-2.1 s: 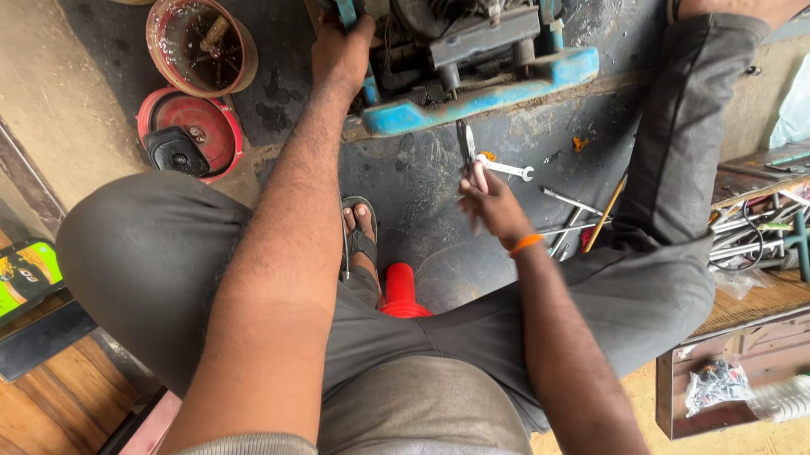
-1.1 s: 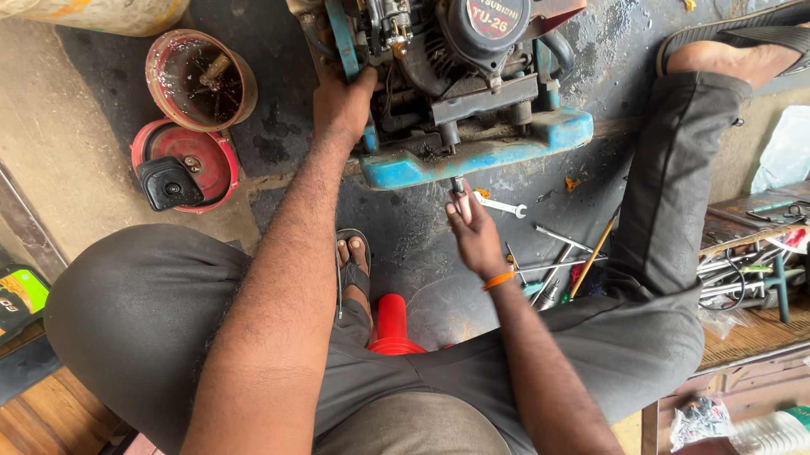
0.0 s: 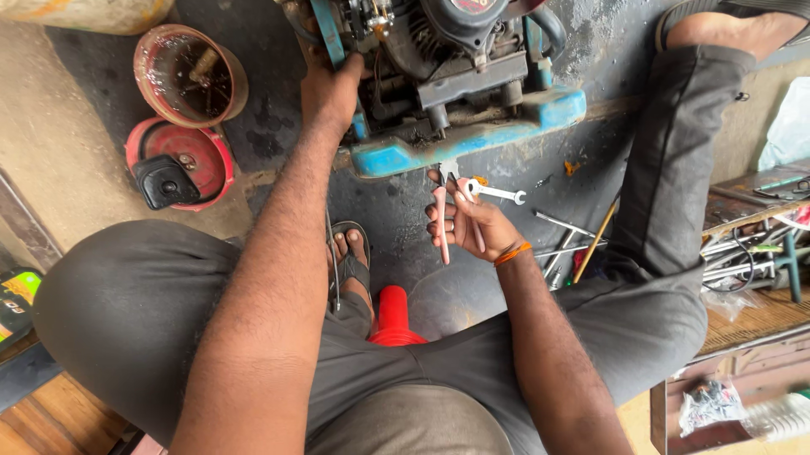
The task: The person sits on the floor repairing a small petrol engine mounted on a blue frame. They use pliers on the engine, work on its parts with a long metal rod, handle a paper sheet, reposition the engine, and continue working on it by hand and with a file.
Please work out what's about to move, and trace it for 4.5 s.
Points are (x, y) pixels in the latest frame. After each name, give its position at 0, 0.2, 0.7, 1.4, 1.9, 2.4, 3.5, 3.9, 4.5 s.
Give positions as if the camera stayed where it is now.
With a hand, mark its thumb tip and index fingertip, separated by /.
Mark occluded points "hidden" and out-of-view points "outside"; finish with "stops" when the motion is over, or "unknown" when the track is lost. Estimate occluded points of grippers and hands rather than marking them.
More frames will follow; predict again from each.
petrol engine on blue frame: (451, 63) (449, 63) (454, 82) (453, 91) (447, 82) (448, 83) (439, 68) (443, 79) (444, 83)
left hand: (359, 56)/(353, 62) (355, 55)/(351, 65) (367, 65)/(356, 59) (364, 70)/(355, 68) (359, 69)/(345, 56) (359, 66)/(350, 60) (349, 65)/(330, 54) (353, 69)/(347, 77) (355, 69)/(349, 68)
right hand: (461, 197)/(436, 184) (432, 200)/(443, 182) (462, 205)/(442, 194) (457, 205)/(438, 194) (437, 200)/(461, 170) (460, 207)/(446, 193) (431, 211)/(433, 188) (449, 202)/(431, 192) (436, 204)/(450, 177)

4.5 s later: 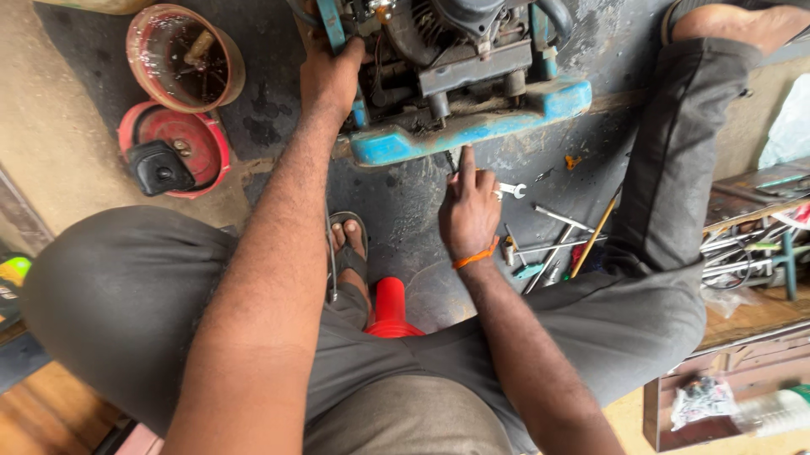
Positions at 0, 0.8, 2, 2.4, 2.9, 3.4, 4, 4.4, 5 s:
pink-handled pliers: (453, 171) (462, 180) (465, 189) (471, 191) (447, 197) (456, 197) (452, 176) (453, 198) (457, 192)
left hand: (360, 38)/(353, 38) (364, 32)/(360, 43) (370, 42)/(360, 41) (374, 40)/(359, 32) (359, 39)/(334, 27) (359, 47)/(343, 31) (359, 43)/(343, 39) (360, 47)/(342, 49) (372, 60)/(378, 69)
right hand: (440, 185)/(456, 158) (465, 168)/(441, 162) (466, 181)/(443, 166) (473, 175)/(441, 163) (435, 194)/(435, 181) (452, 183)/(427, 168) (436, 185)/(453, 158) (448, 188)/(433, 178) (454, 192)/(447, 174)

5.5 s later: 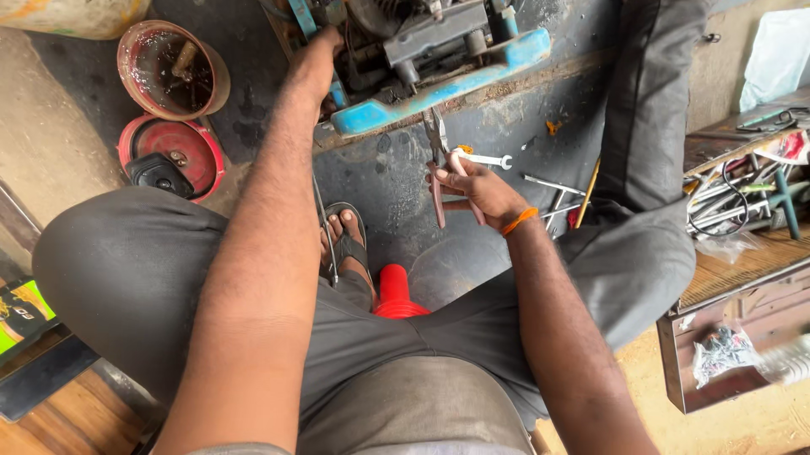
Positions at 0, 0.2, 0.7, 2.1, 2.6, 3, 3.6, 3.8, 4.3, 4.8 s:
pink-handled pliers: (447, 164) (438, 175) (428, 171) (434, 152) (430, 127) (432, 147) (438, 144) (430, 148) stops
petrol engine on blue frame: (421, 32) (416, 48) (411, 47) (411, 26) (412, 19) (412, 22) (413, 21) (411, 21) (407, 13) (408, 6)
left hand: (339, 30)/(343, 41) (337, 38)/(330, 43) (317, 31)/(307, 43) (323, 17)/(315, 36) (324, 13)/(315, 30) (323, 15)/(313, 34) (322, 15)/(316, 34) (321, 14)/(311, 34) (319, 22)/(311, 39) (323, 15)/(314, 29)
right hand: (441, 175)/(432, 170) (433, 185)/(424, 181) (425, 172)/(413, 168) (430, 145)/(418, 153) (419, 140)/(432, 139) (431, 142)/(421, 146) (439, 128)/(421, 145) (427, 132)/(417, 147) (419, 143)/(420, 151) (417, 143)/(414, 148)

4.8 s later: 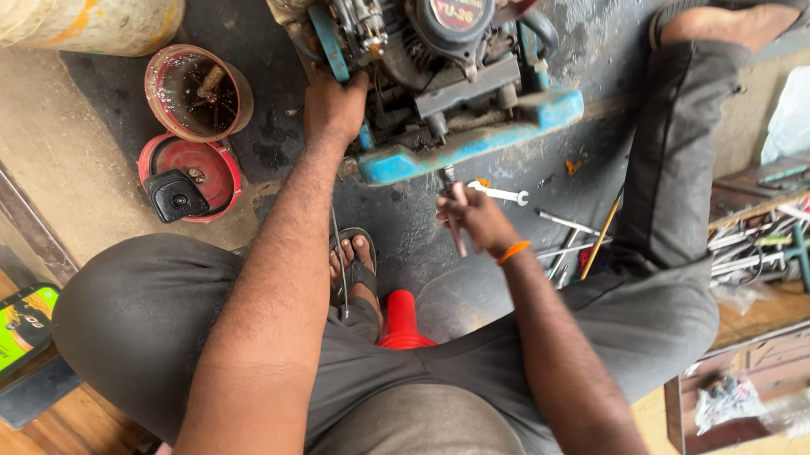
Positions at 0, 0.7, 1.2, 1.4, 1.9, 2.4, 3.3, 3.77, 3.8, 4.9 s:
pink-handled pliers: (454, 203) (466, 225) (468, 224) (466, 228) (461, 227) (463, 224) (461, 231) (469, 224) (468, 224) (464, 219)
petrol engine on blue frame: (448, 70) (453, 125) (458, 118) (455, 112) (453, 109) (452, 100) stops
left hand: (363, 76)/(352, 84) (380, 90)/(344, 79) (377, 91)/(366, 94) (375, 94)/(356, 89) (372, 98)/(360, 107) (366, 96)/(346, 99) (367, 93)/(352, 104) stops
right hand: (446, 199)/(441, 201) (459, 232)/(450, 234) (462, 227)/(450, 234) (462, 229)/(448, 233) (461, 228)/(446, 234) (461, 222)/(449, 224) (461, 229)/(447, 238) (472, 215)/(466, 238) (472, 214)/(467, 237) (460, 220)/(446, 216)

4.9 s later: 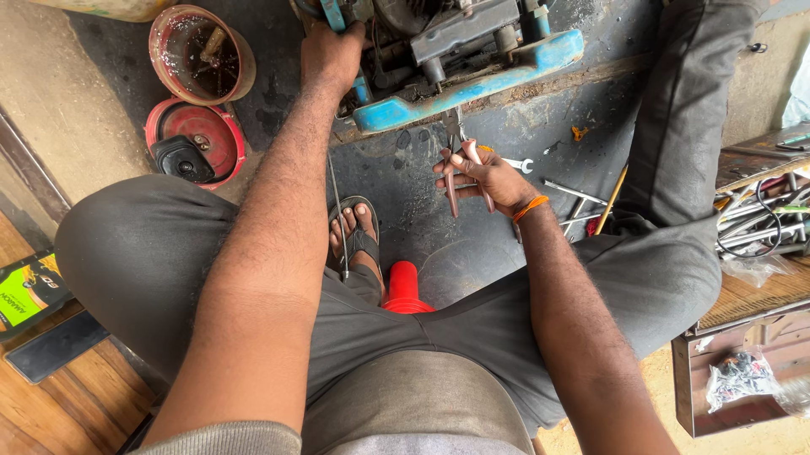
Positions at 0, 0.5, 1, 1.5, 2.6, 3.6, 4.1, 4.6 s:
pink-handled pliers: (461, 157) (459, 139) (461, 158) (457, 158) (450, 159) (441, 145) (451, 160) (453, 146)
right hand: (456, 156)/(444, 155) (446, 164)/(453, 165) (456, 162)/(445, 158) (451, 158)/(441, 166) (435, 175)/(436, 170) (433, 169)/(442, 162) (447, 158)/(432, 159) (437, 157)/(442, 157)

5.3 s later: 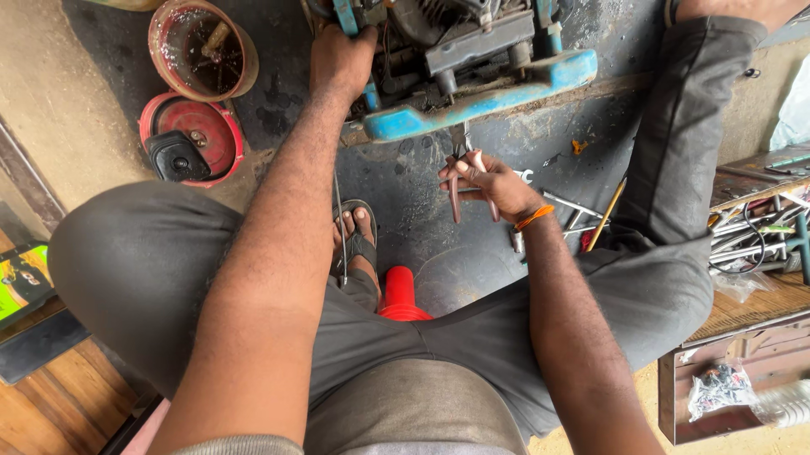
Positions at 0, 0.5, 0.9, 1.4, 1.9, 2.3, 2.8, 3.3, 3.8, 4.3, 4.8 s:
pink-handled pliers: (467, 167) (473, 133) (471, 157) (461, 165) (451, 149) (463, 173) stops
petrol engine on blue frame: (462, 35) (458, 9) (460, 15) (456, 17) (456, 5) (457, 10) outside outside outside outside outside
left hand: (374, 23)/(365, 38) (375, 13)/(359, 18) (373, 18)/(357, 27) (373, 24)/(356, 33) (371, 16)/(356, 29) (368, 17)/(362, 52) (378, 27)/(386, 37) (382, 28)/(388, 31) (379, 17)/(383, 12) outside/(345, 1) outside
right hand: (462, 165)/(450, 164) (458, 146)/(480, 138) (465, 149)/(453, 154) (454, 156)/(447, 171) (450, 166)/(459, 165) (646, 66)/(615, 108) outside outside outside outside outside

